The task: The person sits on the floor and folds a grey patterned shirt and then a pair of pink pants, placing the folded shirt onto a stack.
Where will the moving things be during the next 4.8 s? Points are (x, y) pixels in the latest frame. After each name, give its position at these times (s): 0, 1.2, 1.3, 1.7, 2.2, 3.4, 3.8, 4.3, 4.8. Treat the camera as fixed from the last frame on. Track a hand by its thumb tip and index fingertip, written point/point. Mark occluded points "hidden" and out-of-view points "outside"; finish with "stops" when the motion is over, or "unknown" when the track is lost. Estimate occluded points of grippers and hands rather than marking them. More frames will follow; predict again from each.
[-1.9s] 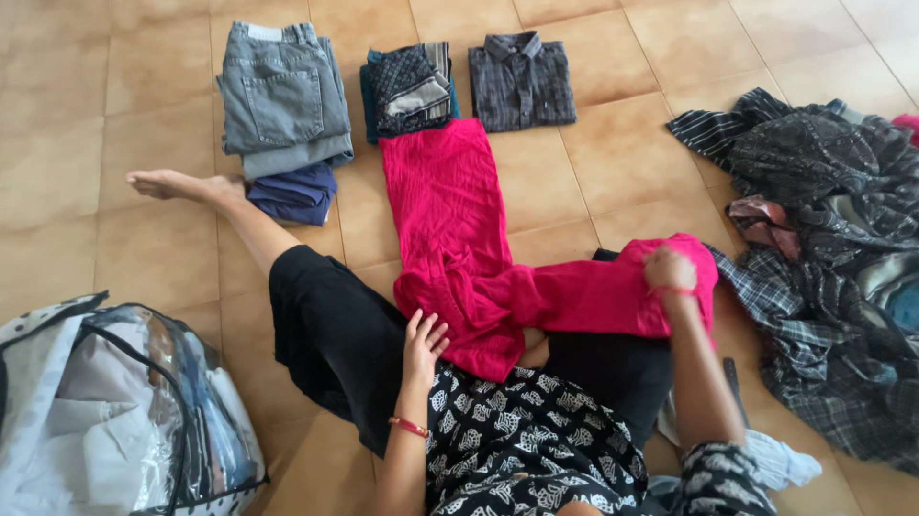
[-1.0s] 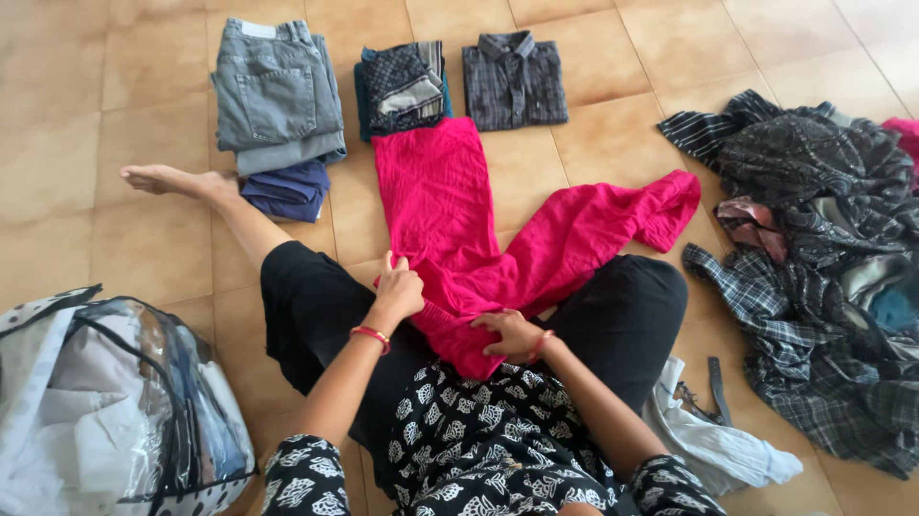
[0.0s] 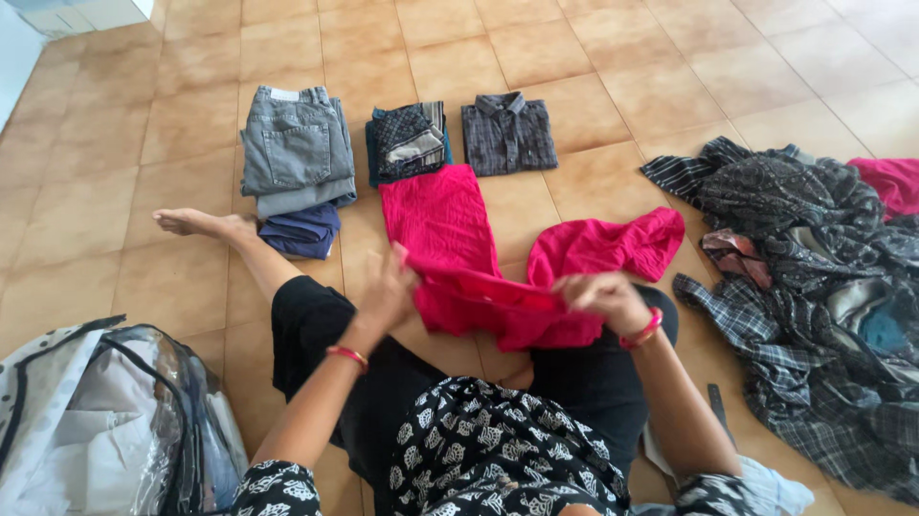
pink pants: (481, 280) (489, 227) (489, 227) (485, 228) (483, 222) (481, 223) (480, 223) (478, 222) (483, 207)
left hand: (410, 289)/(414, 273) (445, 336)/(446, 320) (443, 329)/(442, 320) (442, 324)/(426, 317) (401, 311)/(394, 309) (406, 308)/(385, 305) (397, 303)/(397, 306) (394, 295)/(390, 301) (459, 297)/(452, 283)
right hand: (581, 306)/(588, 316) (553, 303)/(558, 304) (563, 297)/(570, 292) (564, 306)/(574, 293) (554, 282)/(554, 278) (533, 291)/(544, 296) (536, 295)/(547, 293) (527, 292)/(533, 292) (471, 299)/(474, 289)

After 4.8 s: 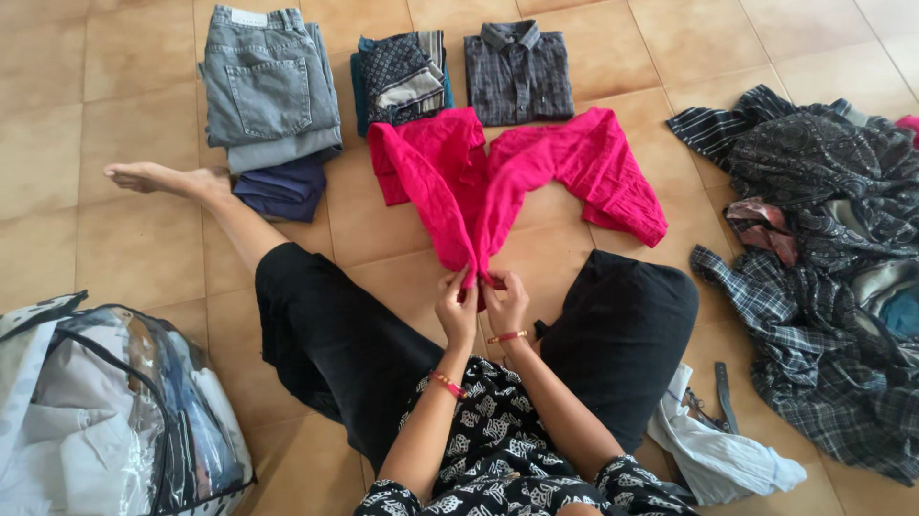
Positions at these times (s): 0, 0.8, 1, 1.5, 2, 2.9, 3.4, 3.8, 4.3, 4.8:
pink pants: (503, 179) (505, 179) (506, 187) (463, 202) (455, 202) (452, 202) (440, 209) (447, 211) (444, 215) (473, 147)
left hand: (473, 279)/(466, 265) (473, 281)/(462, 264) (443, 266)/(433, 251) (317, 261)/(307, 253) (299, 246)/(290, 236) (278, 271)/(271, 257) (272, 266)/(261, 256) (270, 262)/(259, 252) (273, 257)/(261, 246) (265, 223)/(256, 209)
right hand: (487, 282)/(490, 271) (481, 282)/(472, 274) (504, 260)/(497, 248) (572, 212)/(572, 205) (617, 207)/(650, 195) (669, 187)/(671, 181) (628, 199)/(633, 196) (640, 198)/(645, 200) (639, 186)/(652, 188) (751, 135)/(744, 132)

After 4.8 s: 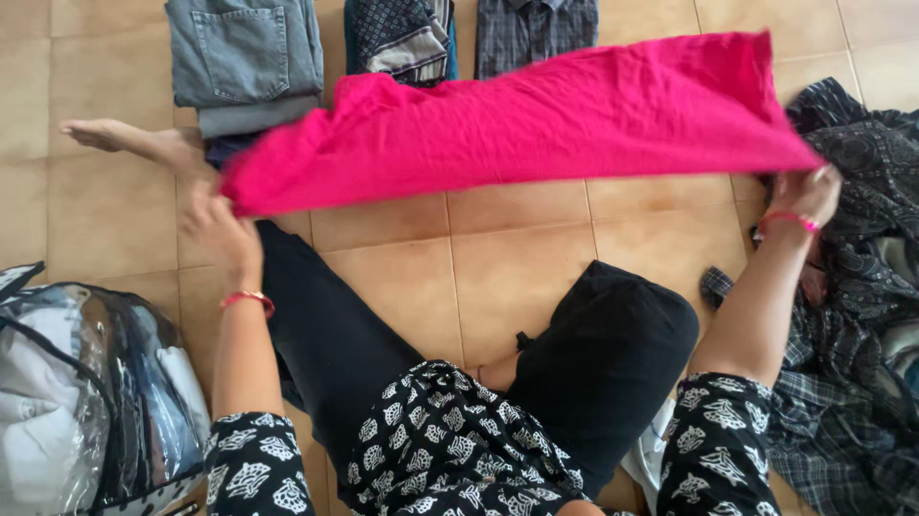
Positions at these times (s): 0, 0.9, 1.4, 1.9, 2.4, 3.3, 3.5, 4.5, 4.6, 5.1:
pink pants: (481, 136) (481, 205) (466, 204) (488, 196) (491, 196) (505, 211) (502, 216) (519, 201) (519, 207) (535, 215)
left hand: (239, 216)/(226, 203) (304, 267)/(292, 251) (298, 244)/(291, 229) (354, 249)/(323, 211) (359, 251)/(325, 212) (370, 246)/(324, 213) (370, 247)/(325, 214) (356, 246)/(308, 212) (356, 244)/(308, 211) (362, 230)/(316, 205)
right hand: (830, 161)/(821, 156) (736, 240)/(746, 231) (632, 203)/(637, 193) (375, 151)/(385, 135) (364, 127)/(374, 131) (633, 184)/(628, 180) (568, 168)/(563, 166) (733, 231)/(717, 229) (715, 244)/(704, 240) (672, 201)/(672, 199)

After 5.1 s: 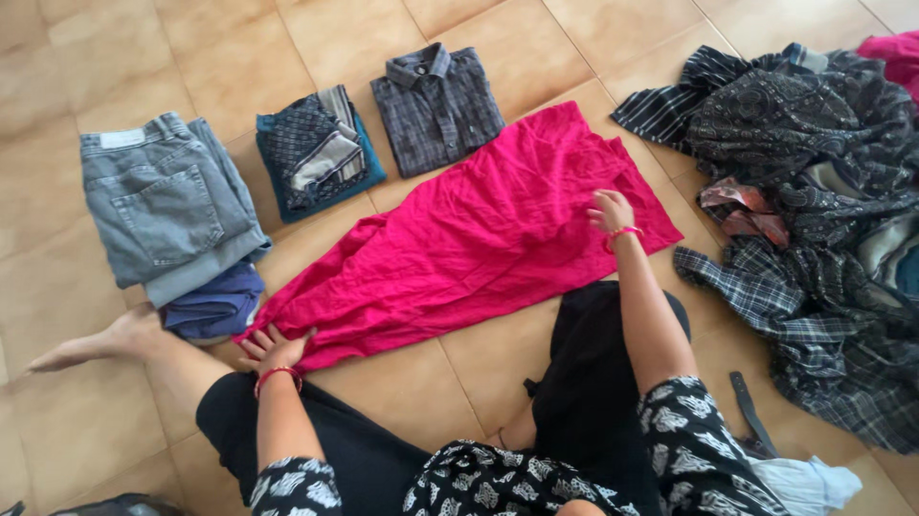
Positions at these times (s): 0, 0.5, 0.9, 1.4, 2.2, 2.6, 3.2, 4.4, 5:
pink pants: (481, 244) (458, 249) (470, 262) (464, 263) (473, 243) (477, 237) (462, 250) (457, 265) (453, 254)
left hand: (317, 324)/(264, 317) (421, 325)/(411, 304) (414, 322)/(412, 316) (402, 324)/(397, 329) (422, 349)/(412, 328) (419, 346)/(410, 327) (388, 342)/(382, 326) (304, 350)/(305, 321) (334, 368)/(334, 339)
right hand: (592, 189)/(593, 186) (607, 185)/(611, 176) (656, 211)/(659, 204) (560, 222)/(570, 213) (582, 166)/(606, 134) (591, 154)/(599, 144) (695, 120)/(697, 128) (678, 164)/(679, 163) (658, 223)/(661, 215)

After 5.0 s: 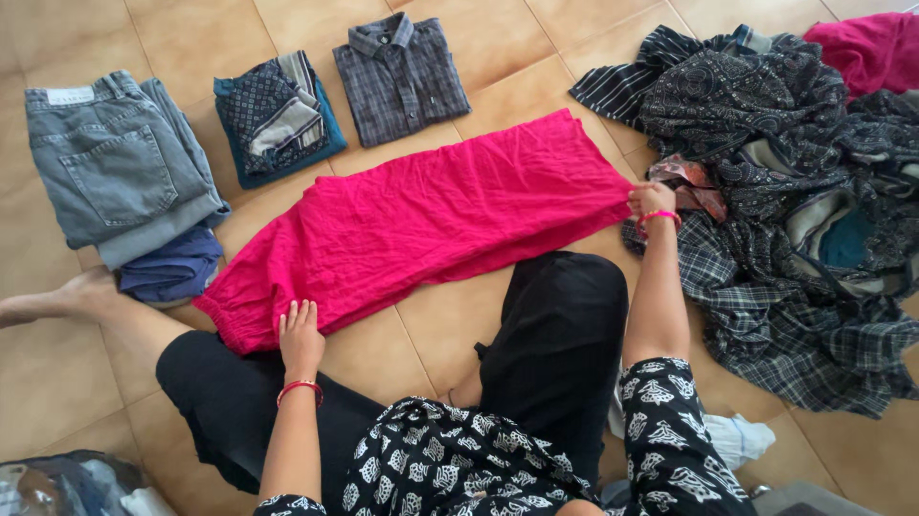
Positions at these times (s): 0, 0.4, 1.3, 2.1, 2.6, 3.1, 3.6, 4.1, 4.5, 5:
pink pants: (428, 215) (430, 217) (364, 253) (312, 292) (296, 292) (288, 289) (292, 279) (308, 274) (318, 277) (336, 276)
left hand: (311, 324)/(311, 297) (317, 328)/(313, 299) (441, 307)/(434, 285) (391, 352)/(393, 348) (390, 347)/(398, 349) (378, 364)/(378, 352) (380, 342)/(356, 333) (383, 343)/(370, 337) (380, 351)/(358, 348) (398, 357)/(387, 354)
right hand: (623, 189)/(626, 182) (620, 213)/(628, 210) (453, 277)/(455, 268) (405, 336)/(407, 316) (382, 346)/(383, 339) (376, 354)/(356, 343) (418, 308)/(411, 300) (458, 269)/(456, 262) (512, 250)/(512, 245) (541, 249)/(544, 243)

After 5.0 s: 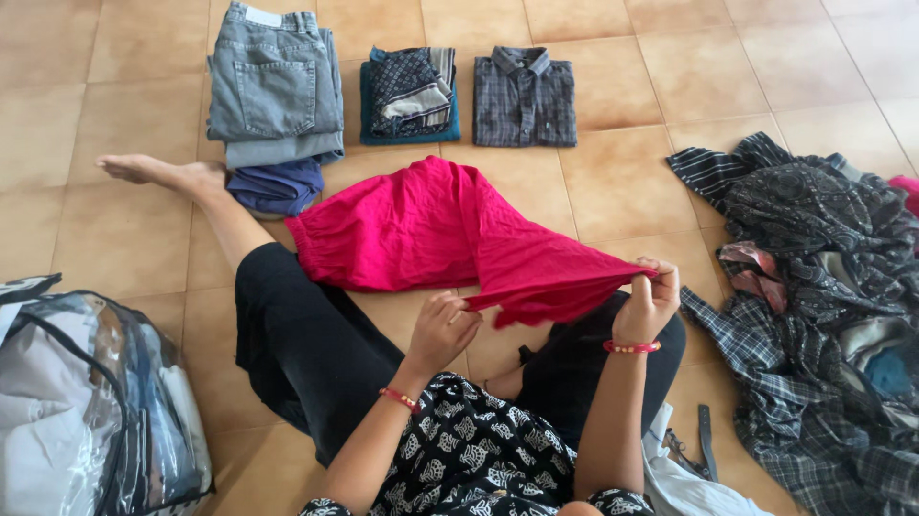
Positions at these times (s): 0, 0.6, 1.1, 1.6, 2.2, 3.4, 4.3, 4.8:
pink pants: (457, 234) (466, 235) (471, 238) (468, 245) (450, 246) (468, 263) (523, 233) (519, 229)
left hand: (481, 322)/(477, 314) (568, 364)/(551, 326) (530, 323)/(524, 316) (471, 330)/(469, 320) (420, 281)/(421, 279) (473, 196)/(490, 178) (396, 263)/(361, 250) (385, 258)/(350, 245)
right hand: (638, 272)/(646, 266) (613, 273)/(623, 268) (618, 281)/(628, 278) (632, 289)/(645, 288) (594, 349)/(578, 342) (529, 313)/(487, 279) (737, 219)/(722, 175) (712, 248)/(697, 211)

